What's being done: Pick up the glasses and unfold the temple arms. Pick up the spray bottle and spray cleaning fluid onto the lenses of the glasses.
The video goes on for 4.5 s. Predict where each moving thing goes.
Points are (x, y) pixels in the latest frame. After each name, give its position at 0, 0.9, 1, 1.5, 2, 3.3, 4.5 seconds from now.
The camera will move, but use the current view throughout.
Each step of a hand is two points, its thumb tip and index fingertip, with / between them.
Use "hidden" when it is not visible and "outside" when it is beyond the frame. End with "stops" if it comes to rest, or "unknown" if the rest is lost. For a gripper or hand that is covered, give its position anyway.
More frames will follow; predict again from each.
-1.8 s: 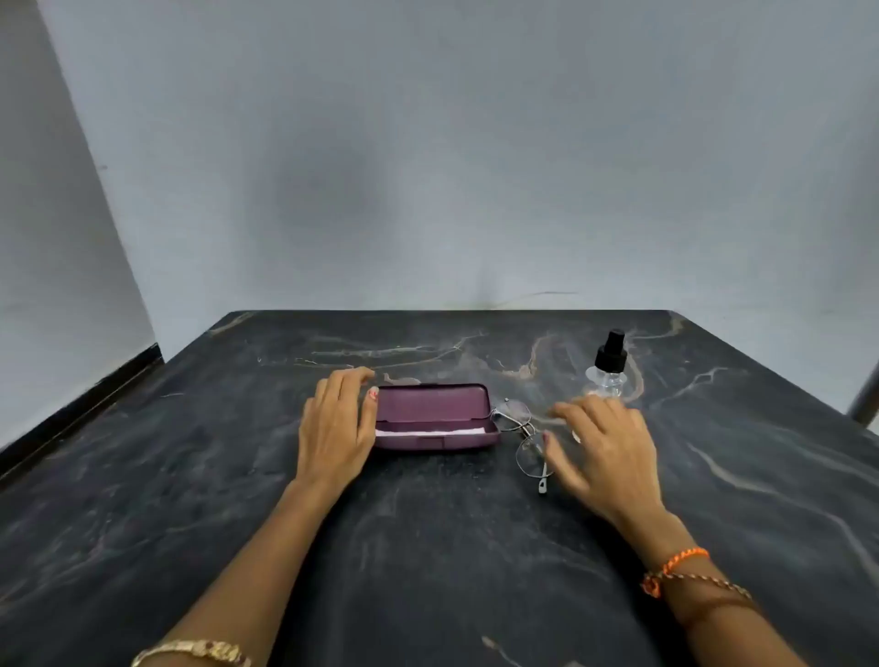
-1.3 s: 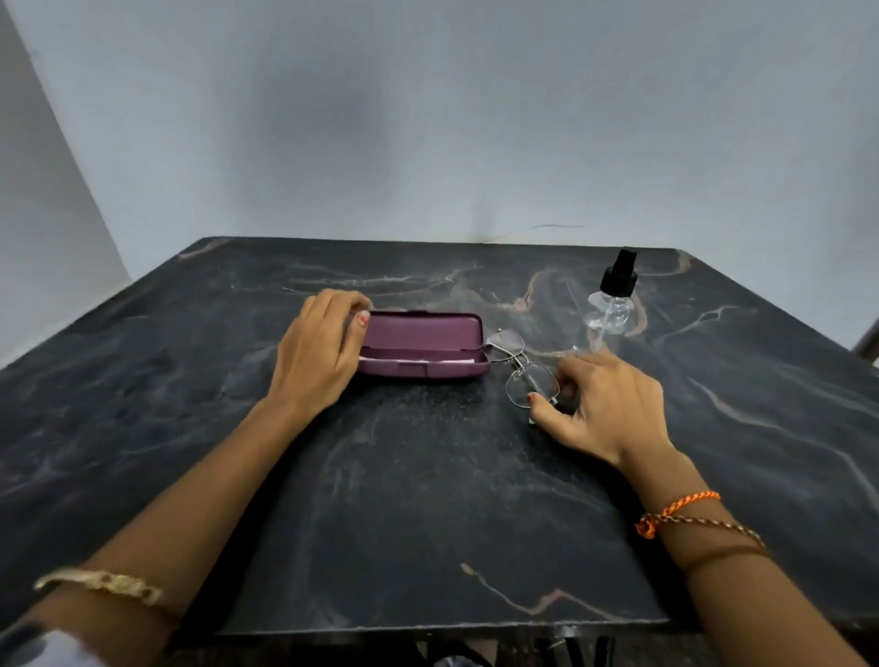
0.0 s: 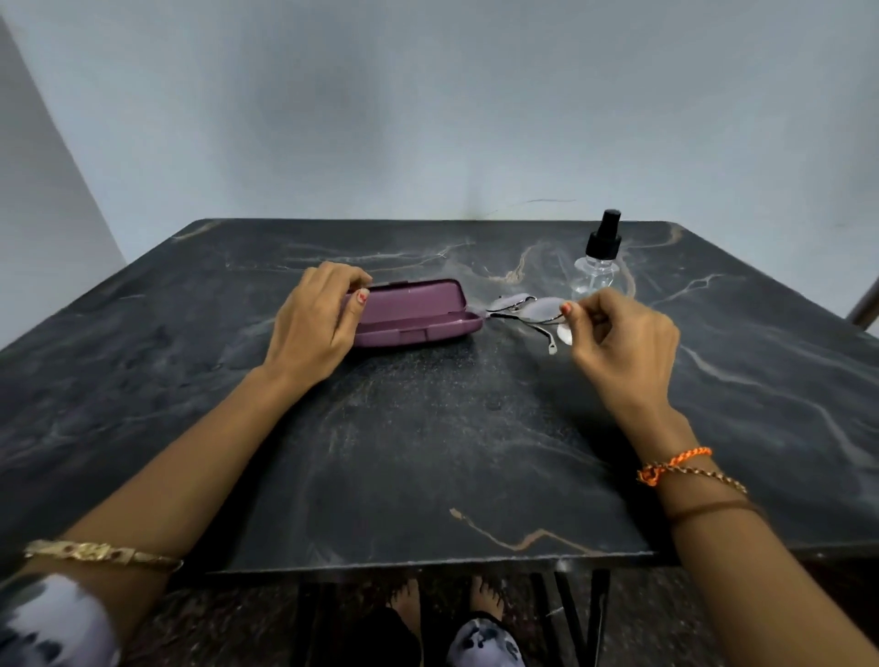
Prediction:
metal-framed glasses: (529, 308) (458, 223) (457, 228) (456, 222) (477, 190) (524, 197) (506, 216)
clear spray bottle with black nozzle: (595, 274) (595, 274) (595, 274) (595, 274) (595, 274) (595, 274) (579, 249)
left hand: (362, 290)/(365, 281) (385, 201)/(395, 199) (389, 203)/(395, 201) (379, 201)/(388, 201) (386, 170)/(392, 175) (441, 199)/(443, 177) (437, 224)/(418, 191)
right hand: (567, 300)/(578, 318) (532, 227)/(529, 235) (532, 233)/(531, 239) (537, 227)/(531, 229) (573, 196)/(565, 201) (612, 185)/(608, 184) (553, 254)/(604, 159)

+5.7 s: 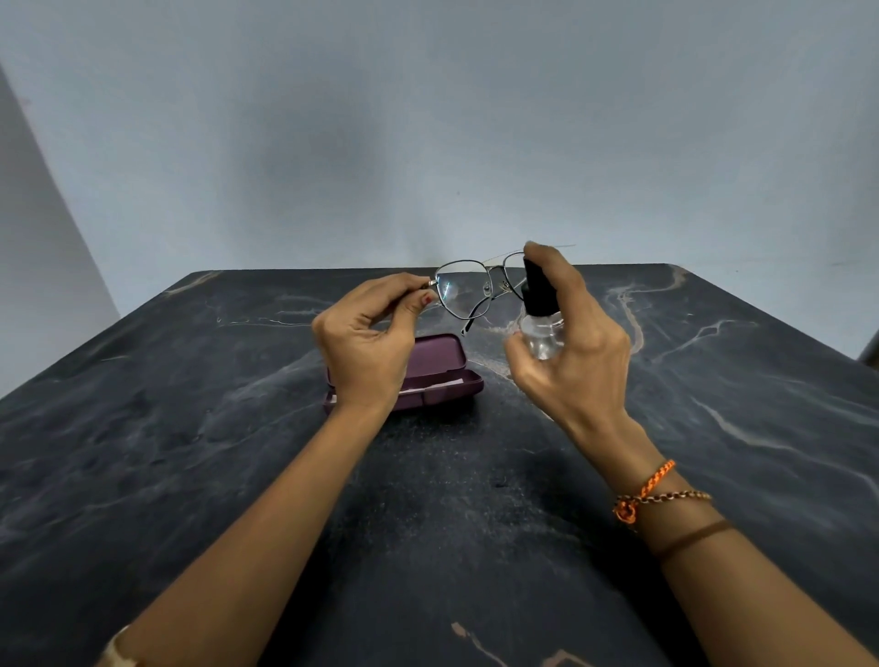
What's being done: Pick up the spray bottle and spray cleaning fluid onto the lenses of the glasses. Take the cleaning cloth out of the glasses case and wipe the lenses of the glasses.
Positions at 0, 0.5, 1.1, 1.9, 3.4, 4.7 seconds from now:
metal-framed glasses: (494, 278) (493, 276) (486, 270) (479, 264) (327, 241) (362, 250)
clear spray bottle with black nozzle: (544, 331) (564, 328) (594, 326) (588, 341) (599, 340) (599, 340)
white cleaning cloth: (422, 386) (422, 386) (422, 386) (422, 386) (383, 399) (435, 316)
left hand: (423, 288)/(406, 258) (420, 287)/(405, 260) (412, 281)/(386, 250) (403, 281)/(375, 248) (258, 263)/(221, 240) (289, 263)/(253, 236)
right hand: (519, 333)/(531, 247) (534, 329)/(567, 237) (569, 316)/(623, 236) (555, 330)/(611, 269) (431, 383)/(449, 381) (455, 307)/(450, 310)

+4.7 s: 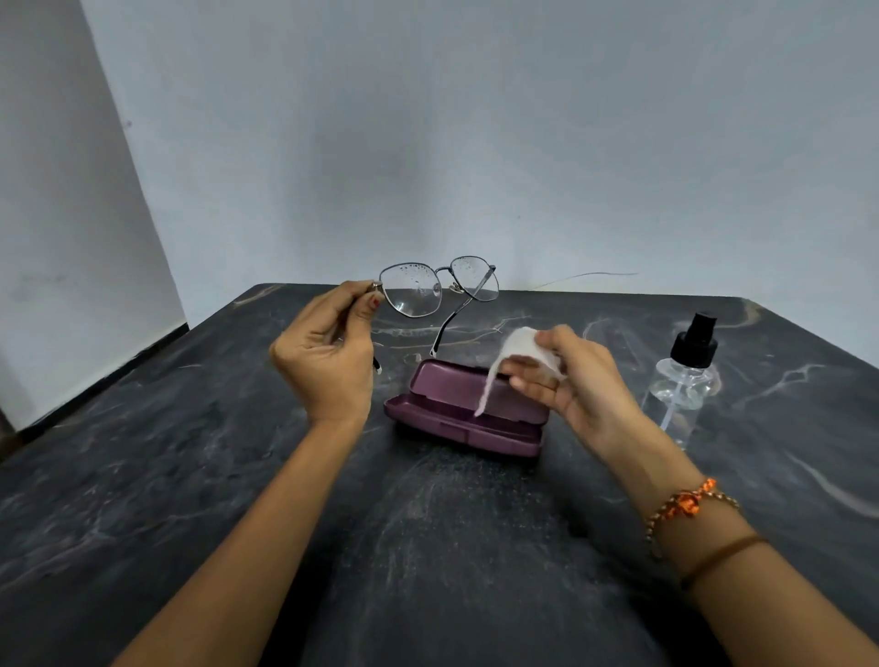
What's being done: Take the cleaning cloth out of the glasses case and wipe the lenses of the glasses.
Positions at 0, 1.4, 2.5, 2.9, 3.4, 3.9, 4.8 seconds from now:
metal-framed glasses: (444, 279) (519, 296) (561, 329) (525, 305) (532, 308) (552, 329) (554, 326)
white cleaning cloth: (518, 351) (553, 327) (587, 331) (575, 329) (569, 321) (587, 313) (601, 320)
left hand: (372, 289)/(341, 262) (457, 326)/(450, 307) (481, 348)/(484, 345) (427, 314)/(434, 306) (438, 314)/(440, 308) (457, 354)/(475, 351) (441, 343)/(462, 334)
right hand: (529, 339)/(525, 342) (557, 332)/(560, 300) (592, 293)/(575, 296) (606, 302)/(552, 283) (575, 309)/(562, 283) (586, 298)/(581, 293) (606, 303)/(587, 293)

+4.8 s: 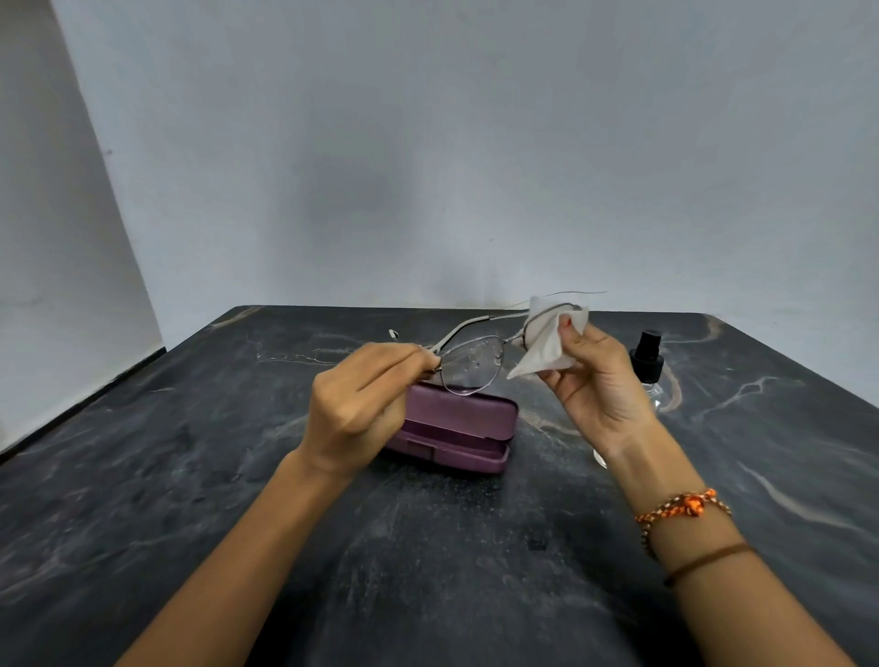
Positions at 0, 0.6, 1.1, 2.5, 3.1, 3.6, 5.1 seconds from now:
white cleaning cloth: (549, 340) (557, 326) (549, 332) (527, 347) (539, 329) (551, 328) (541, 335)
left hand: (404, 363)/(423, 355) (428, 385)/(453, 380) (402, 341)/(410, 338) (399, 350)/(413, 344) (408, 349)/(423, 348) (401, 343)/(409, 337) (408, 367)/(427, 356)
right hand: (557, 324)/(541, 314) (567, 303)/(557, 299) (558, 306)/(547, 308) (539, 324)/(518, 327) (554, 309)/(537, 308) (562, 302)/(546, 315) (554, 317)/(536, 326)

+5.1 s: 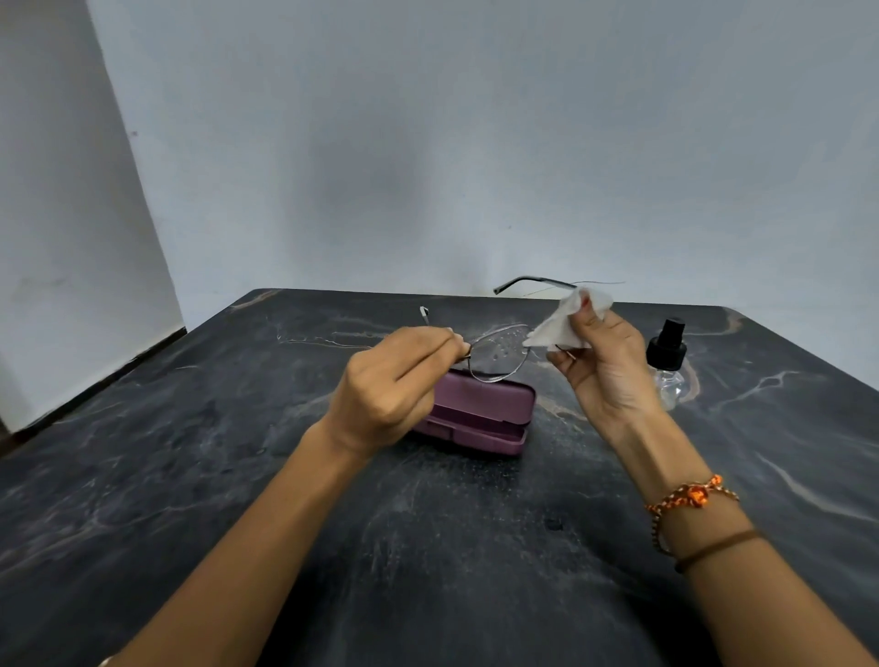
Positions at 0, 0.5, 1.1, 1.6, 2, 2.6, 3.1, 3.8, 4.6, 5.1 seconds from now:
metal-framed glasses: (532, 336) (525, 328) (526, 329) (546, 334) (520, 327) (517, 312) (472, 275) (499, 300) (506, 311) (534, 319)
white cleaning cloth: (566, 319) (558, 334) (550, 337) (576, 314) (549, 338) (561, 314) (560, 317) (495, 355) (492, 353) (500, 351)
left hand: (431, 349)/(450, 337) (420, 320)/(432, 318) (419, 332)/(437, 322) (447, 355)/(471, 350) (418, 322)/(429, 320) (429, 316)/(432, 307) (388, 298)/(365, 262) (411, 310)/(411, 295) (419, 321)/(425, 308) (434, 351)/(460, 343)
right hand: (581, 300)/(560, 311) (573, 304)/(549, 314) (568, 314)/(546, 314) (582, 291)/(579, 294) (559, 318)/(537, 314) (577, 291)/(548, 307) (576, 299)/(548, 306) (511, 332)/(481, 339) (511, 328)/(475, 333) (516, 321)/(484, 323)

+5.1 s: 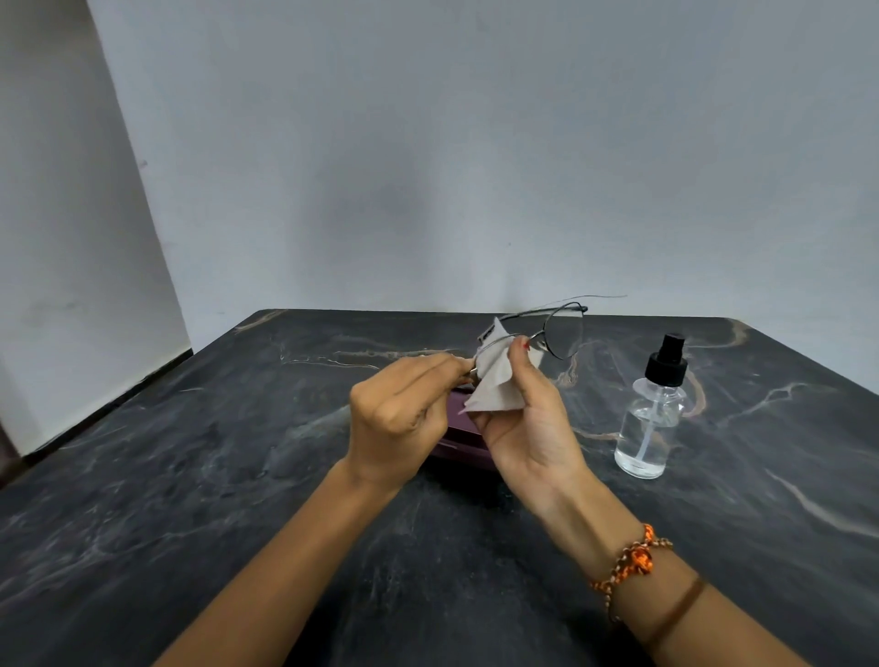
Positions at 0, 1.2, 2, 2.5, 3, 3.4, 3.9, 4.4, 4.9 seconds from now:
metal-framed glasses: (532, 337) (541, 324) (536, 321) (544, 326) (541, 324) (545, 328) (539, 328) (550, 334) (529, 332)
white cleaning cloth: (497, 370) (508, 343) (506, 361) (499, 358) (506, 372) (505, 348) (495, 370) (509, 354) (494, 374)
left hand: (432, 370)/(457, 362) (440, 368)/(457, 362) (425, 351)/(443, 345) (426, 372)/(459, 354) (439, 355)/(448, 350) (439, 361)/(459, 352) (428, 354)/(449, 347) (439, 363)/(460, 354) (425, 344)/(442, 339)
right hand: (513, 339)/(481, 342) (527, 328)/(500, 329) (514, 328)/(499, 354) (515, 339)/(488, 343) (496, 349)/(486, 359) (514, 319)/(492, 347) (480, 358)/(475, 351) (512, 329)/(496, 345) (484, 367)/(484, 335)

